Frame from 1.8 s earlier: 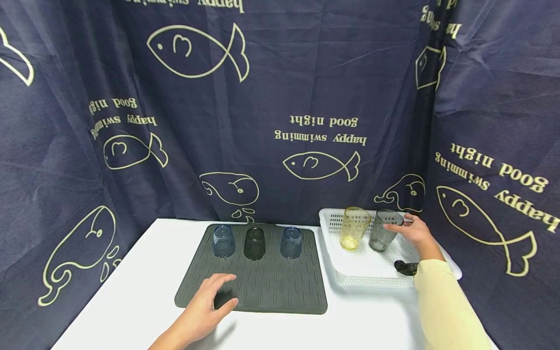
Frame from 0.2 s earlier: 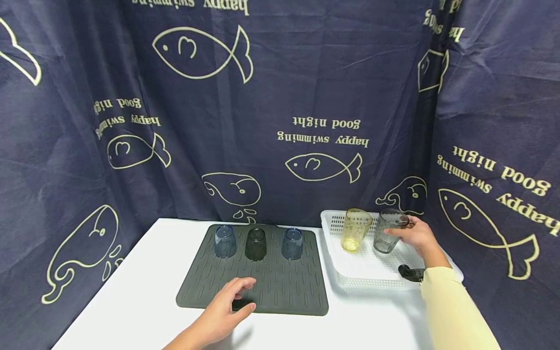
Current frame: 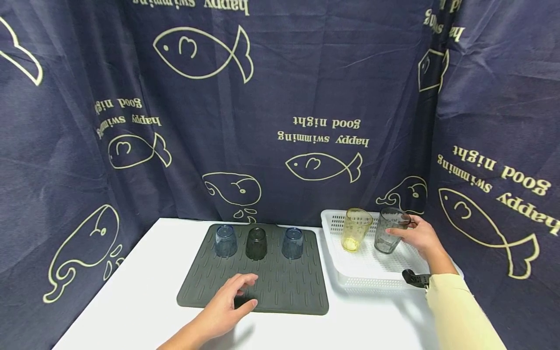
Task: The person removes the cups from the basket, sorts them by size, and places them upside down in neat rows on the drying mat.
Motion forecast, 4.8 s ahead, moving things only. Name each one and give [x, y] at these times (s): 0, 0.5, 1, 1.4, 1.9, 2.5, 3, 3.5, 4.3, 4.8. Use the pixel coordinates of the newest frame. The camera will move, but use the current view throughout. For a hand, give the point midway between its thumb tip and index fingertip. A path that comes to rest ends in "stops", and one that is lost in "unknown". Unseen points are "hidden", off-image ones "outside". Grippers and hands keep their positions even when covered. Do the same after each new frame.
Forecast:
tall gray translucent cup: [389, 231] [388, 232] [383, 234] [375, 242] [356, 259] [325, 287] [309, 298] [305, 294] [304, 295] [300, 293]
left hand: [259, 291] [260, 286] [261, 282] [264, 281] [271, 281] [282, 288] [289, 288] [293, 289] [291, 294] [276, 290]
right hand: [397, 225] [396, 225] [394, 226] [382, 235] [363, 250] [325, 276] [306, 292] [299, 295] [298, 298] [311, 296]

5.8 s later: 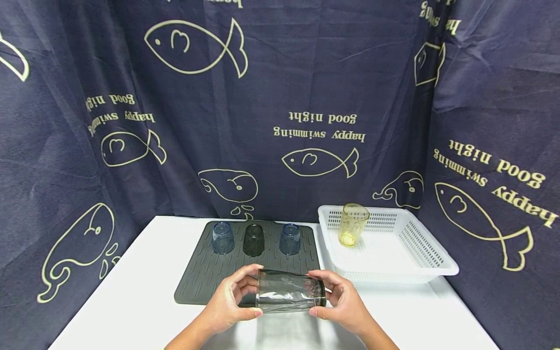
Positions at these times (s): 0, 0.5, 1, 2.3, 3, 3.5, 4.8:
tall gray translucent cup: [291, 292] [287, 288] [276, 278] [261, 255] [248, 252] [239, 251] [232, 256]
left hand: [262, 289] [259, 284] [239, 283] [192, 283] unknown
right hand: [311, 293] [307, 290] [297, 278] [279, 256] [261, 244] [247, 241] [232, 240]

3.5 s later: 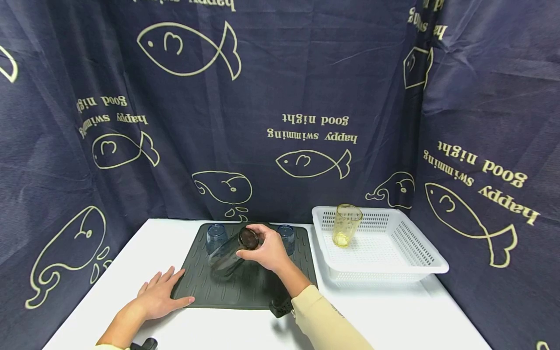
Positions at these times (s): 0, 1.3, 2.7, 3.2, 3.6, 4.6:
tall gray translucent cup: [234, 253] [227, 257] [223, 258] stops
right hand: [241, 242] [226, 242] [220, 243] [220, 243] [220, 243] [232, 253]

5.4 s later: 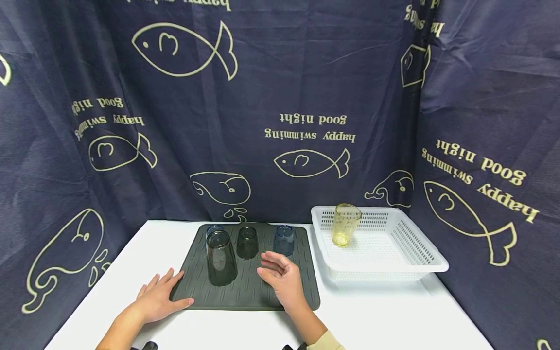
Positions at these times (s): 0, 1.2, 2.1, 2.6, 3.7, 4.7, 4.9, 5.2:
right hand: [262, 264] [321, 258] [349, 234] [356, 218] [357, 212] [354, 217] stops

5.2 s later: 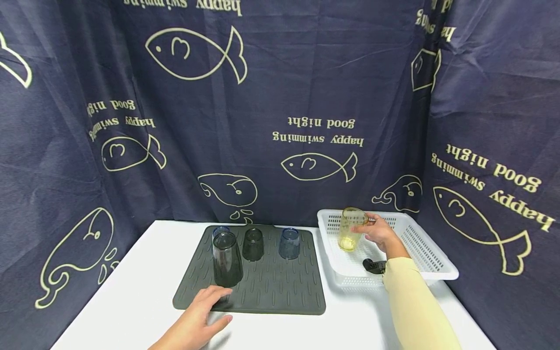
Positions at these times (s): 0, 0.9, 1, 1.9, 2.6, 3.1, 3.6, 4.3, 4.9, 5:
tall yellow translucent cup: [351, 230] [349, 230] [350, 231] [350, 227] [344, 228] [336, 232] [320, 248] [303, 274] [301, 280] [300, 280]
left hand: [234, 306] [271, 308] [275, 307] [277, 291] [275, 281] [277, 276] [281, 271] [283, 269] [288, 276] [288, 277]
right hand: [360, 223] [356, 226] [357, 226] [357, 222] [349, 223] [339, 224] [320, 240] [298, 272] [293, 281] [293, 282]

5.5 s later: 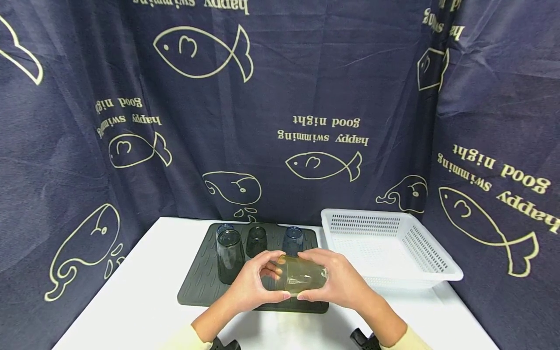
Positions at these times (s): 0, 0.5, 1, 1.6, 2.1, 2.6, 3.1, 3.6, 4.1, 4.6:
tall yellow translucent cup: [304, 276] [300, 272] [298, 275] [296, 278] [293, 274] [291, 265] [289, 259] [291, 255] [287, 253] [285, 252]
left hand: [288, 274] [277, 271] [271, 276] [269, 278] [266, 272] [240, 272] [204, 275] [196, 280] stops
right hand: [297, 277] [312, 270] [319, 271] [316, 278] [313, 276] [311, 267] [309, 261] [307, 256] [302, 252] [298, 247]

